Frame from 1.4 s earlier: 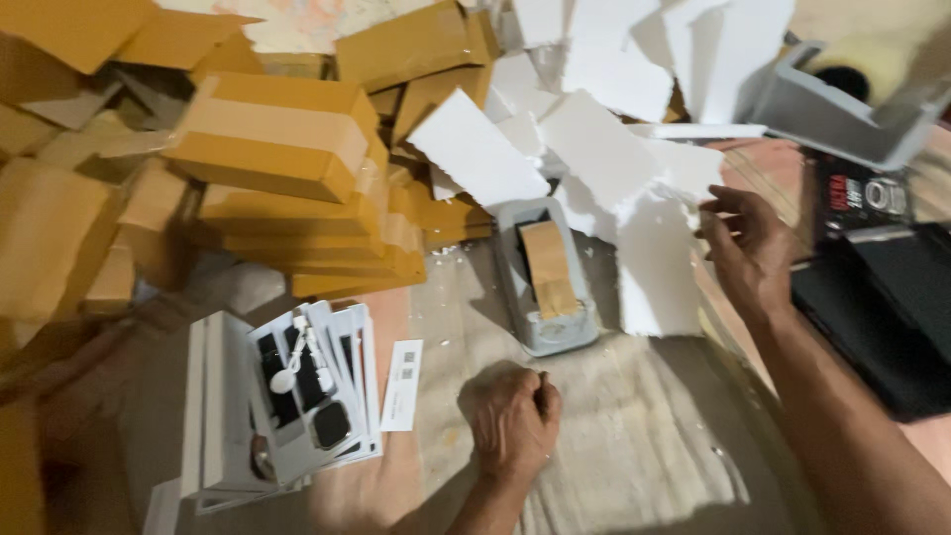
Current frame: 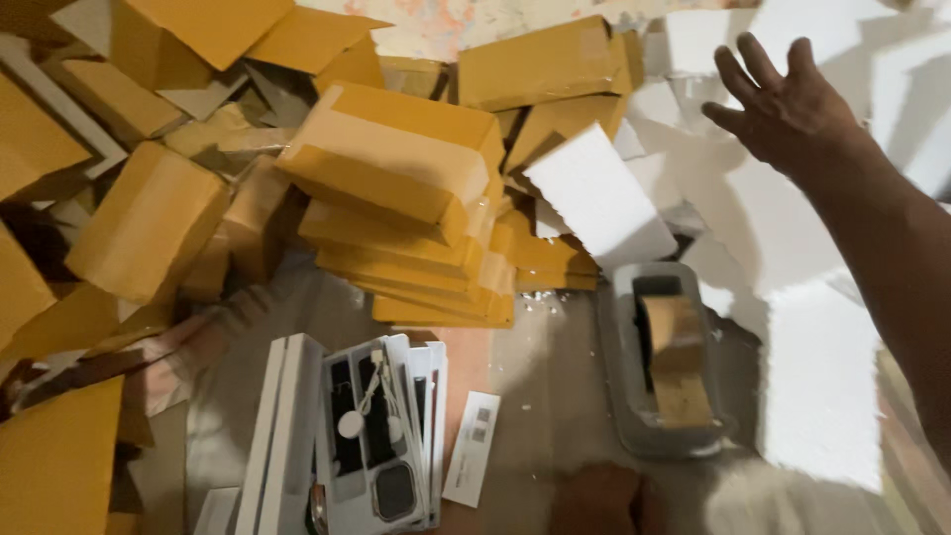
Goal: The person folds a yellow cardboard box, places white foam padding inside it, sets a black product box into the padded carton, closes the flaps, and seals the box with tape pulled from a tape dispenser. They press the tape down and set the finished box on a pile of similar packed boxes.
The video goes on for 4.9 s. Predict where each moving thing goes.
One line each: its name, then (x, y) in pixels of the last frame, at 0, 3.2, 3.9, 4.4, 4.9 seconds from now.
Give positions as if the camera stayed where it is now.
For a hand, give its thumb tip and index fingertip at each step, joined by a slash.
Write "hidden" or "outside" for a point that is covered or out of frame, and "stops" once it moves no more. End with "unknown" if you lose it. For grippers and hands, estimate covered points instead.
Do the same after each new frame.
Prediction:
yellow cardboard box: (56, 464) outside outside outside outside
left hand: (650, 492)/(633, 500) outside outside outside outside
right hand: (771, 134)/(711, 103) outside/(753, 493) outside outside outside

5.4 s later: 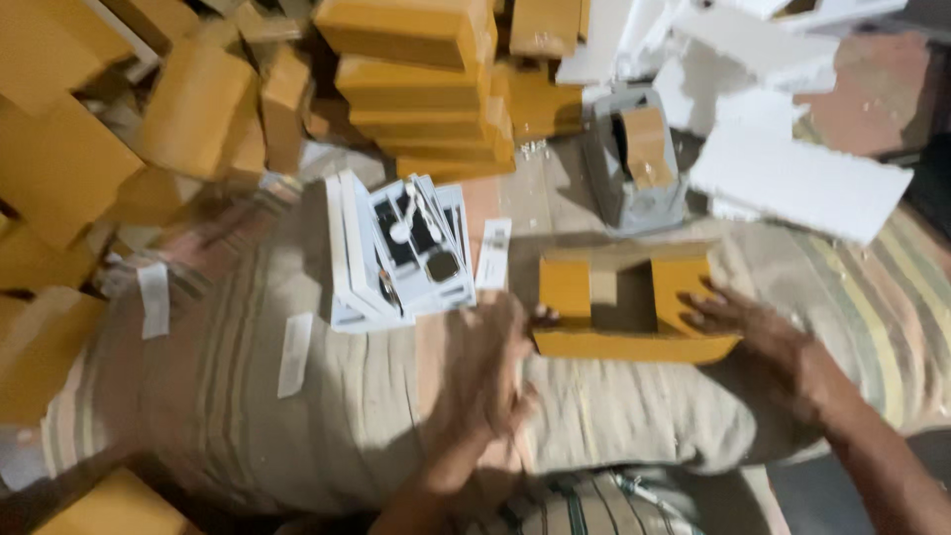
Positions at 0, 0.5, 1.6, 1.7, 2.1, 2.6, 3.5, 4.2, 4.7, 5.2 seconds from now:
yellow cardboard box: (632, 305) (635, 293) (633, 295) (628, 295) (623, 297) (621, 304) (625, 304) (620, 299) (613, 300) (601, 301)
white foam sheet: (799, 183) (799, 183) (799, 183) (799, 183) (783, 179) (753, 251) (651, 288) (635, 290) (625, 298) (599, 303)
left hand: (530, 371)/(521, 317) (584, 341)/(583, 247) (549, 318)/(544, 277) (538, 321)/(533, 260) (537, 325)/(524, 246) (535, 304)/(520, 246) (635, 335)/(638, 240) (613, 320)/(669, 257) (629, 314)/(683, 279) (641, 299)/(666, 299)
right hand: (732, 357)/(700, 325) (653, 332)/(670, 243) (739, 283)/(728, 253) (738, 276)/(724, 256) (811, 243)/(862, 156) (765, 294)/(760, 213) (672, 332)/(638, 256) (705, 302)/(714, 299) (706, 315)/(714, 298) (698, 315)/(703, 292)

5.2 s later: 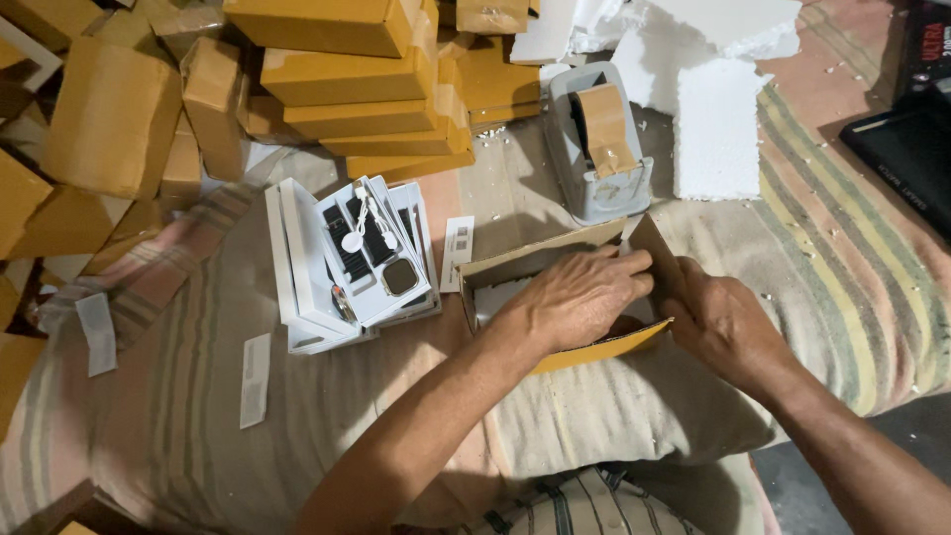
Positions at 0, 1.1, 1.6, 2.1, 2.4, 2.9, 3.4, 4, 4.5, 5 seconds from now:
yellow cardboard box: (568, 297) (558, 298) (559, 307) (560, 300) (582, 297) (592, 309) (583, 304) (594, 310) (596, 307) (597, 302)
white foam sheet: (565, 302) (561, 303) (553, 310) (556, 305) (575, 299) (578, 306) (579, 302) (585, 310) stops
black ULTRA product box: (923, 56) (923, 56) (923, 56) (923, 56) (923, 56) (923, 56) (923, 56) (923, 56) outside (901, 76)
left hand: (608, 293)/(634, 291) (597, 299)/(605, 286) (588, 321)/(588, 328) (589, 310)/(585, 320) (602, 324)/(605, 335) (646, 329)/(634, 340) (597, 309)/(650, 296) (603, 323)/(641, 307) (604, 319)/(646, 306) (600, 316)/(636, 313)
right hand: (667, 306)/(671, 281) (656, 301)/(663, 273) (660, 314)/(671, 286) (660, 305)/(666, 271) (685, 315)/(694, 280) (687, 319)/(688, 278) (678, 318)/(689, 282) (825, 157)/(854, 169) (850, 133)/(879, 139) (849, 69)/(877, 63)

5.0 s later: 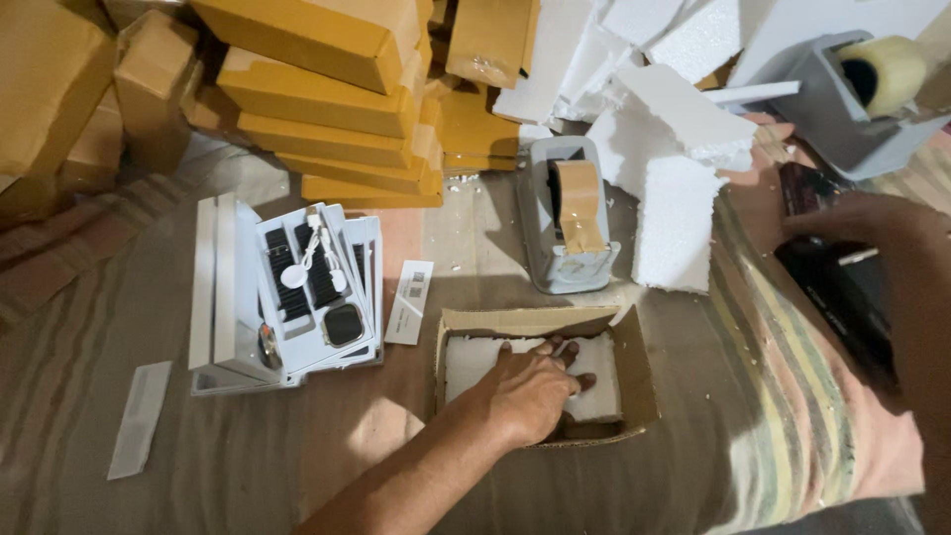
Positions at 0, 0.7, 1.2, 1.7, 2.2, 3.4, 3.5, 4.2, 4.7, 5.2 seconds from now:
yellow cardboard box: (542, 376) (550, 363) (548, 412) (548, 412) (548, 412) (548, 412) (548, 412) (548, 412) (550, 413) (526, 376)
black ULTRA product box: (825, 208) (894, 141) outside outside outside outside outside (657, 500) (581, 389) (548, 378)
left hand: (544, 392)/(578, 391) (573, 388)/(564, 379) outside/(596, 456) (502, 523)/(529, 507) outside/(546, 517) outside outside outside/(502, 515) (445, 409)/(443, 393) (552, 437)/(608, 347)
right hand: (790, 199)/(811, 198) (859, 339)/(868, 325) outside outside/(610, 519) outside/(596, 509) outside outside outside/(744, 498) (625, 410)/(638, 376) (604, 394)/(621, 378)

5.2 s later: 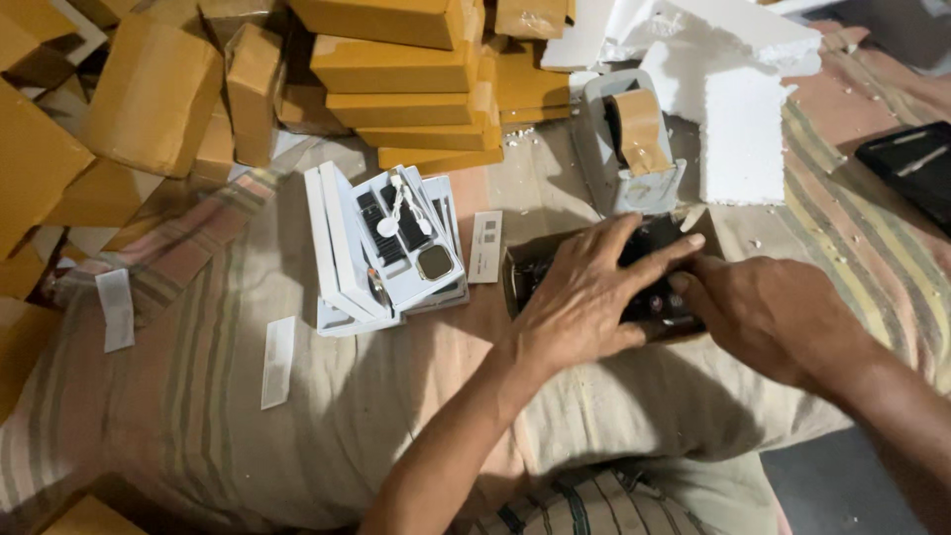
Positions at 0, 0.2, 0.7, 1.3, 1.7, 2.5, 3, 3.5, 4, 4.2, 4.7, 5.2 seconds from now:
yellow cardboard box: (609, 285) (614, 285) (595, 287) (596, 292) (582, 291) (586, 293) (586, 298) (584, 300) (592, 295) (589, 295) (593, 311) (668, 362)
black ULTRA product box: (632, 282) (617, 284) (590, 287) (590, 295) (580, 294) (582, 279) (582, 279) hidden hidden hidden hidden hidden
left hand: (642, 334)/(690, 235) (654, 325)/(689, 238) (632, 303)/(623, 309) (624, 309)/(619, 316) (605, 297)/(610, 305) (564, 364)/(538, 317) (527, 313)/(475, 259) (530, 322)/(504, 271) (505, 329)/(496, 266) (508, 327)/(512, 281) (530, 333)/(469, 308) (671, 292)/(597, 257)
right hand: (689, 287)/(703, 276) (713, 271)/(734, 225) (693, 278)/(699, 267) (716, 272)/(683, 276) (703, 298)/(671, 280) (652, 343)/(632, 307) (641, 298)/(679, 217) (592, 337)/(602, 259) (521, 304)/(513, 244) (538, 295)/(532, 248) (545, 279)/(587, 263) (688, 344)/(722, 327)

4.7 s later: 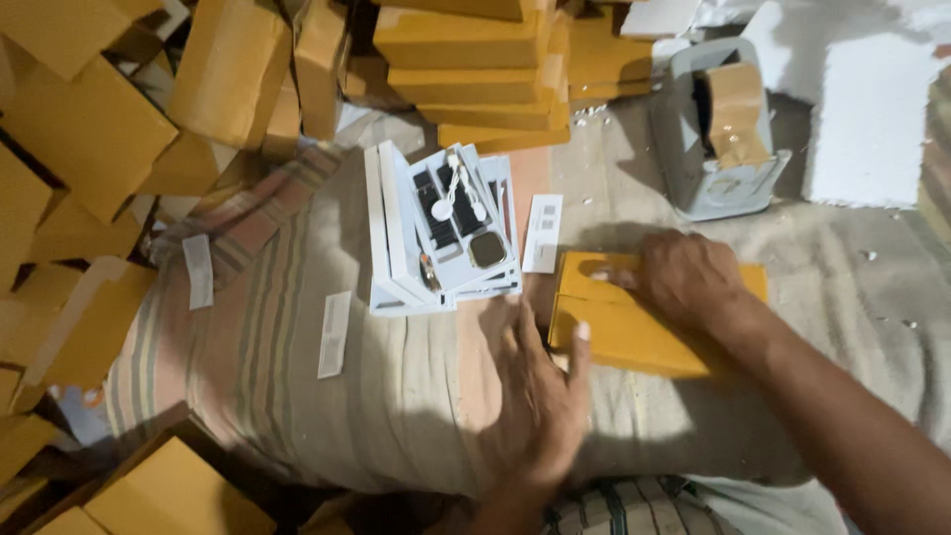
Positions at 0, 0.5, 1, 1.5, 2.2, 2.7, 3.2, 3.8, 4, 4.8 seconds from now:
yellow cardboard box: (657, 312) (739, 380) (739, 383) (751, 304) (754, 298) (758, 290) (772, 285) (775, 283) (790, 294) (807, 303)
left hand: (584, 332)/(521, 299) (754, 304)/(667, 254) (742, 324)/(725, 300) (743, 242)/(743, 235) (744, 236)/(734, 232) (746, 228)/(736, 221) (742, 227)/(738, 222) (749, 222)/(733, 222) (745, 235)/(737, 230) (776, 241)/(760, 226)
right hand: (606, 274)/(654, 259) (767, 364)/(812, 348) (741, 348)/(794, 291) (709, 353)/(754, 272) (702, 378)/(752, 289) (802, 332)/(819, 332) (789, 172)/(749, 122) (780, 142)/(793, 145) (788, 168)/(796, 173) (784, 204)/(833, 195)

